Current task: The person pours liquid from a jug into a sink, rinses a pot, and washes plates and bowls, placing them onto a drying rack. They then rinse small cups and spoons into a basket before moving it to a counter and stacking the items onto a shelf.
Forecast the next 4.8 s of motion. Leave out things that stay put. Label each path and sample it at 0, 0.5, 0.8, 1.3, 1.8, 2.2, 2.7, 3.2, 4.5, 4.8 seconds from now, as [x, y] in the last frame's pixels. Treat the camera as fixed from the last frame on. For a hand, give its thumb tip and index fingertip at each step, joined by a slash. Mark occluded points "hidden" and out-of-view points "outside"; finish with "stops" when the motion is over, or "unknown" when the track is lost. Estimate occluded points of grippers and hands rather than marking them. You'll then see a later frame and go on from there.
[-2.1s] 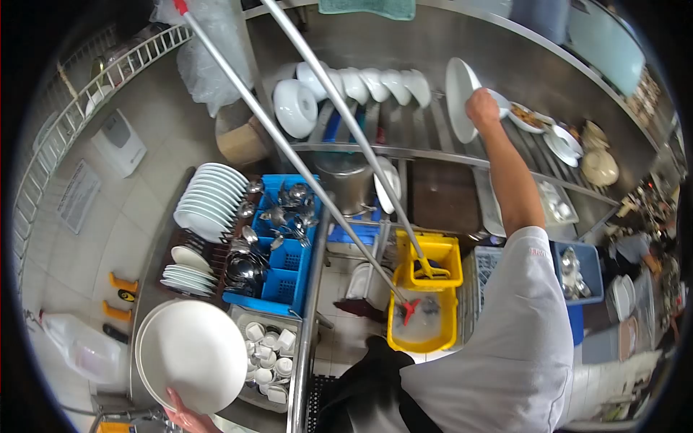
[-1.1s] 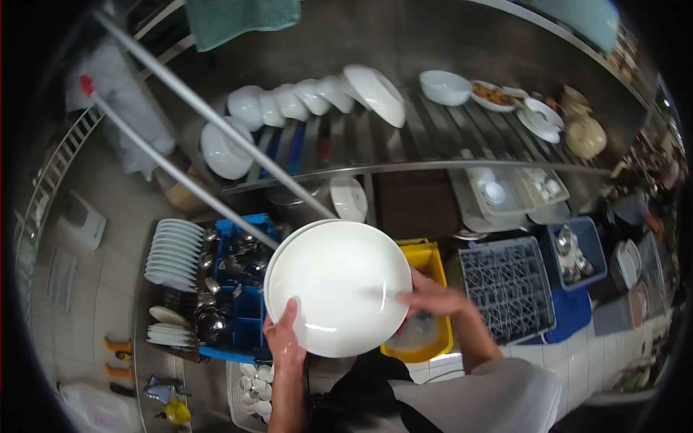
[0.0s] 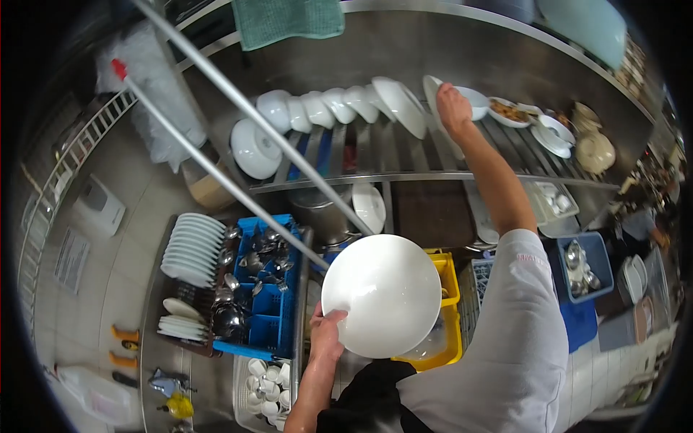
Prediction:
large white plate: [442, 114] [423, 111] stops
large white plate: [381, 296] [373, 296] [379, 292] [507, 209] [491, 118] [470, 122] [461, 123] [462, 130] stops
small white plate: hidden hidden hidden hidden hidden hidden outside outside [201, 432] [150, 326]
left hand: [343, 311]/[336, 293] [339, 313]/[333, 299] [348, 309]/[341, 295] [444, 146]/[412, 121] [442, 164]/[420, 135] [326, 358]/[322, 331] outside outside outside [181, 412]/[166, 403]
right hand: [444, 93]/[448, 85] [401, 90]/[405, 81] [428, 201]/[431, 190] [527, 246]/[533, 226] [510, 130]/[516, 111] [478, 142]/[484, 124] [463, 145]/[461, 129] [434, 288]/[430, 266] outside/[175, 429] [159, 338]/[153, 332]

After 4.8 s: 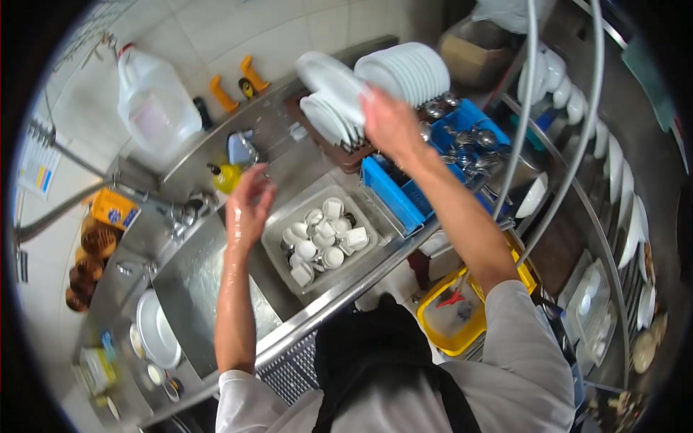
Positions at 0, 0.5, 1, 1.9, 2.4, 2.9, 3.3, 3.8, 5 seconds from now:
small white plate: [334, 86] [344, 112] [348, 108] stops
white perforated plastic basket: [322, 239] [322, 239] [317, 237] [293, 239] [284, 266] [380, 310] [411, 341] [419, 326] [494, 314]
left hand: [272, 189]/[265, 167] [281, 260]/[269, 246] [285, 260]/[282, 254] [234, 263]/[226, 257] [198, 279]/[194, 271] [281, 294]/[280, 282] [364, 288]/[382, 276] [406, 285]/[417, 285] [328, 287]/[327, 285]
right hand: [364, 102]/[360, 91] [347, 109]/[355, 108] [340, 206]/[345, 194] [347, 208]/[354, 205] [346, 246]/[355, 247] [460, 318]/[461, 323] [465, 392]/[460, 395] [450, 377]/[446, 381] [471, 314]/[482, 308]

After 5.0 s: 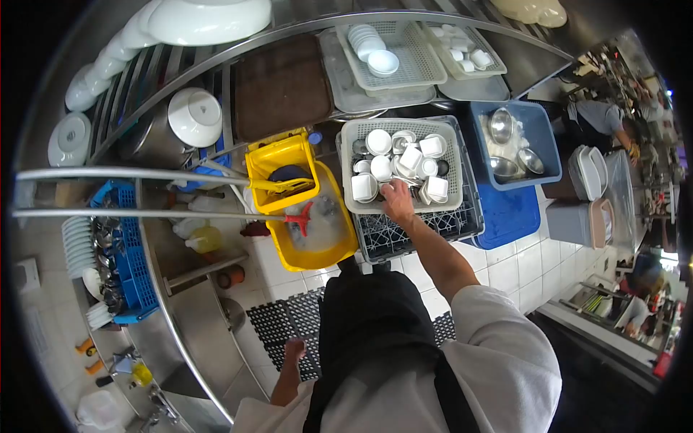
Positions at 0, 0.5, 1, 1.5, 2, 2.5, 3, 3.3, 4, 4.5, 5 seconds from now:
stack of small white sauce dishes: hidden hidden hidden hidden hidden hidden hidden hidden [376, 160] [386, 161] [386, 144]
small square white cup: [363, 187] [363, 187] [363, 187] [363, 187] [363, 185] [363, 183] [372, 180] [377, 178] hidden hidden [380, 177]
left hand: [308, 338]/[306, 338] [305, 253]/[298, 242] [363, 282]/[354, 274] [365, 262]/[356, 255] [388, 189]/[379, 173] [371, 183]/[369, 175] [389, 189]/[383, 178] [387, 188]/[383, 184] [380, 157]/[377, 150] [388, 160]/[377, 145] [379, 142]/[377, 134]
right hand: [387, 200]/[386, 185] [375, 188]/[379, 185] [378, 188]/[383, 188] [405, 179]/[405, 167] [413, 188]/[404, 177] [442, 187]/[433, 177] [415, 177]/[416, 169] [397, 163]/[401, 164] [418, 178]/[414, 169] [418, 191]/[426, 175] [420, 183]/[416, 173]

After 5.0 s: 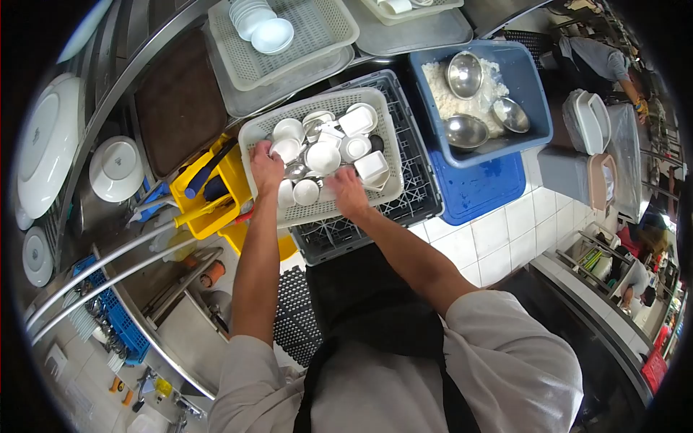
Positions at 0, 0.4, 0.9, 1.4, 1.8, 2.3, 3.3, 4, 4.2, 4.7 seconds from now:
stack of small white sauce dishes: [285, 149] [288, 136] [292, 161] [295, 187] [295, 207] [275, 202] [295, 212] [281, 201] [296, 194] [292, 202]
short stack of white sauce dishes: [336, 182] [335, 166] [322, 163] [326, 189] hidden hidden hidden hidden hidden hidden
small square white cup: [370, 167] [370, 167] [370, 167] [370, 167] [370, 167] [370, 167] [330, 184] [315, 190] stops
left hand: [275, 150]/[271, 141] [278, 138]/[268, 132] [291, 169]/[281, 150] [292, 189]/[285, 172] [272, 195]/[291, 182] [253, 194]/[267, 179] [267, 204]/[286, 186] [257, 194]/[272, 179] [276, 178]/[291, 167] [264, 186]/[288, 173]
right hand: [339, 186]/[331, 174] [341, 166]/[336, 147] [331, 182]/[317, 173] [325, 186]/[323, 168] [302, 179]/[299, 174] [312, 182]/[313, 179] [335, 172]/[338, 168] [329, 177]/[328, 161] [317, 196]/[308, 192] [356, 115]/[356, 105]

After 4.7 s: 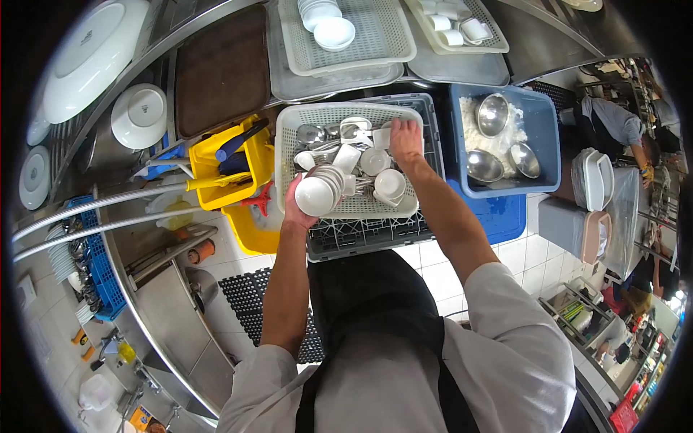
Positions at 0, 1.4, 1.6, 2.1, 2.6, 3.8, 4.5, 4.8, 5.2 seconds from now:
stack of small white sauce dishes: [319, 192] [317, 193] [318, 189] [314, 189] [308, 190] [321, 193] [305, 212] [291, 244] [301, 271]
left hand: [297, 170]/[321, 163] [299, 177]/[317, 165] [299, 175]/[316, 164] [294, 171]/[315, 162] [291, 173]/[308, 163] [306, 172]/[326, 167] [296, 190]/[317, 178] [281, 227]/[298, 209] [290, 255]/[303, 237]
right hand: [394, 127]/[396, 118] [366, 175]/[373, 154] [365, 182]/[366, 168] [366, 131]/[368, 116] [376, 120]/[378, 111] [364, 164]/[368, 156] [388, 193]/[390, 180] [362, 186]/[356, 178] [353, 195]/[346, 182]

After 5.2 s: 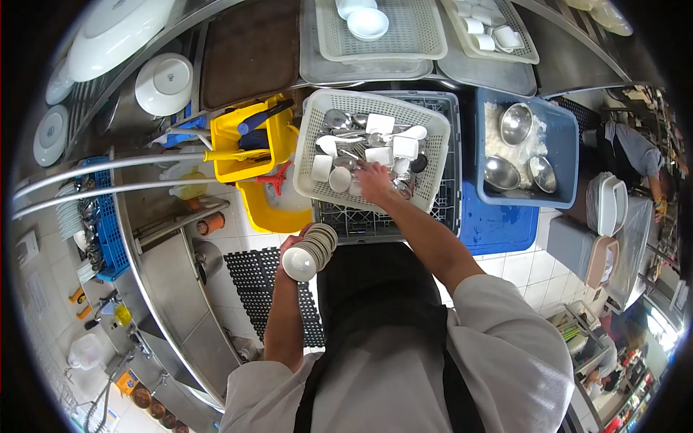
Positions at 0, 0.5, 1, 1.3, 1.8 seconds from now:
stack of small white sauce dishes: [309, 252] [315, 255] [320, 261] [342, 264] outside
left hand: [300, 234]/[315, 219] [304, 238]/[320, 223] [317, 235]/[334, 224] [338, 236]/[352, 216] unknown
right hand: [369, 183]/[364, 170] [351, 176]/[345, 169] [328, 262]/[332, 247] [339, 283]/[363, 236] [379, 412]/outside

